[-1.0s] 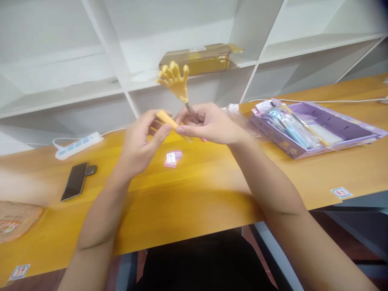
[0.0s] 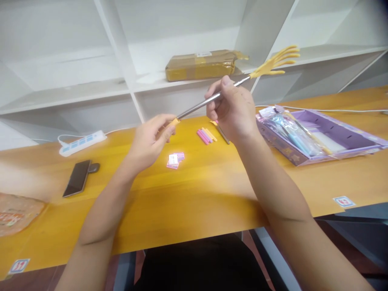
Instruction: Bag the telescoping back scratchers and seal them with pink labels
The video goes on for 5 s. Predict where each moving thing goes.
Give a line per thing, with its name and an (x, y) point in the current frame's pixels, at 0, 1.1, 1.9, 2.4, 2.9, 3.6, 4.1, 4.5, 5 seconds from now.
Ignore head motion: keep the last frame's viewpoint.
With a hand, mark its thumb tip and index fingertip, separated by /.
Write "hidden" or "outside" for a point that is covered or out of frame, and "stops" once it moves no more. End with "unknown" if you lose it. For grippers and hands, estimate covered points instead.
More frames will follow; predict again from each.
yellow-clawed telescoping back scratcher: (236, 84) (237, 83) (207, 89) (201, 92) (198, 95) (186, 106) (181, 111) (178, 113) (195, 112)
yellow handle sleeve: (167, 129) (166, 131) (144, 125) (139, 125) (140, 127) (148, 128) (152, 127) (153, 128) (165, 129)
left hand: (175, 127)/(178, 124) (174, 129)/(175, 121) (155, 126)/(155, 115) (148, 125)/(151, 117) (147, 126)/(151, 118) (157, 125)/(159, 122) (161, 124)/(162, 123) (161, 124)/(162, 123) (179, 127)/(174, 126)
right hand: (228, 63)/(209, 96) (222, 79)/(197, 105) (246, 65)/(236, 71) (238, 71)/(227, 79) (231, 75)/(219, 84) (215, 89)/(209, 96) (208, 95)/(202, 100) (203, 100)/(196, 100) (221, 99)/(216, 101)

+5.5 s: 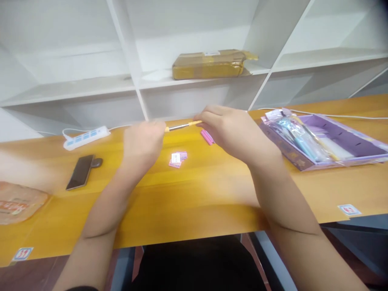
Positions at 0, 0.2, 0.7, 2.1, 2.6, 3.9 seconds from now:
yellow-clawed telescoping back scratcher: (181, 126) (178, 124) (184, 98) (199, 102) (178, 128) (178, 122)
yellow handle sleeve: (155, 132) (153, 129) (75, 112) (100, 117) (159, 133) (154, 130)
left hand: (164, 128)/(154, 139) (160, 124)/(153, 136) (91, 100)/(82, 115) (106, 119)/(107, 121) (154, 136)/(158, 140) (151, 133)/(155, 138)
right hand: (200, 123)/(197, 129) (196, 120)/(196, 128) (275, 90)/(265, 93) (294, 97)/(285, 101) (207, 122)/(204, 123) (212, 118)/(208, 118)

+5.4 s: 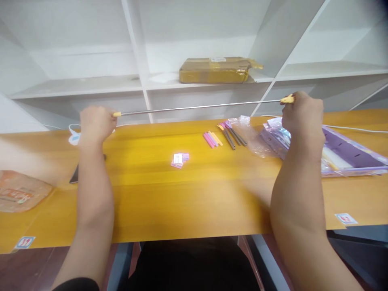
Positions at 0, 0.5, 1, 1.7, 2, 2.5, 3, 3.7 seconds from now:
yellow-clawed telescoping back scratcher: (201, 107) (202, 107) (182, 134) (182, 134) (185, 136) (183, 135) (188, 122) (207, 113)
yellow handle sleeve: (107, 116) (107, 117) (163, 137) (163, 136) (166, 138) (166, 139) (156, 130) (137, 118)
left hand: (111, 118)/(111, 122) (109, 121)/(112, 123) (161, 140)/(163, 144) (161, 138)/(162, 143) (164, 140)/(166, 145) (165, 141)/(167, 144) (155, 132)/(157, 135) (133, 119)/(137, 122)
right hand: (289, 105)/(284, 102) (292, 104)/(288, 99) (206, 133)/(202, 134) (207, 135)/(205, 134) (206, 138)/(208, 142) (206, 136)/(205, 138) (222, 117)/(221, 117) (277, 104)/(276, 106)

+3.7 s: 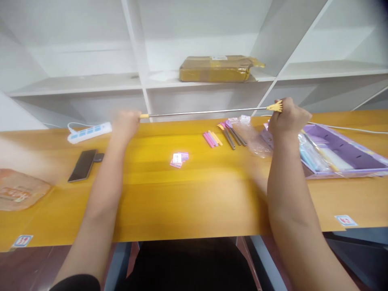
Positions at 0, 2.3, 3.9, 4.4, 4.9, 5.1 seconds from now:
yellow-clawed telescoping back scratcher: (207, 112) (193, 118) (181, 131) (181, 133) (180, 131) (178, 128)
yellow handle sleeve: (136, 117) (152, 124) (166, 135) stops
clear plastic bag: hidden hidden (258, 136) (258, 136) (258, 136) (251, 120)
left hand: (133, 118)/(136, 121) (147, 128)/(150, 131) (175, 132)/(167, 140) (175, 134)/(167, 142) (174, 132)/(167, 139) (171, 132)/(175, 130)
right hand: (278, 104)/(277, 106) (232, 124)/(225, 123) unknown

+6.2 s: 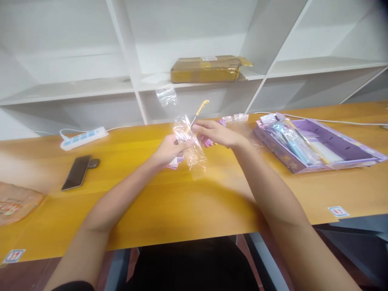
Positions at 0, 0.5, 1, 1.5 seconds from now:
yellow-clawed telescoping back scratcher: (192, 123) (228, 96) (195, 140) (192, 138)
yellow handle sleeve: (185, 135) (213, 122) (210, 153) (209, 145)
clear plastic bag: (182, 129) (140, 95) (117, 100) (132, 99)
left hand: (198, 141)/(190, 147) (169, 116)/(165, 121) (151, 102)/(148, 113) (160, 107)/(156, 117)
right hand: (187, 129)/(194, 136) (219, 96)/(215, 100) (198, 142)/(198, 152) (199, 140)/(193, 147)

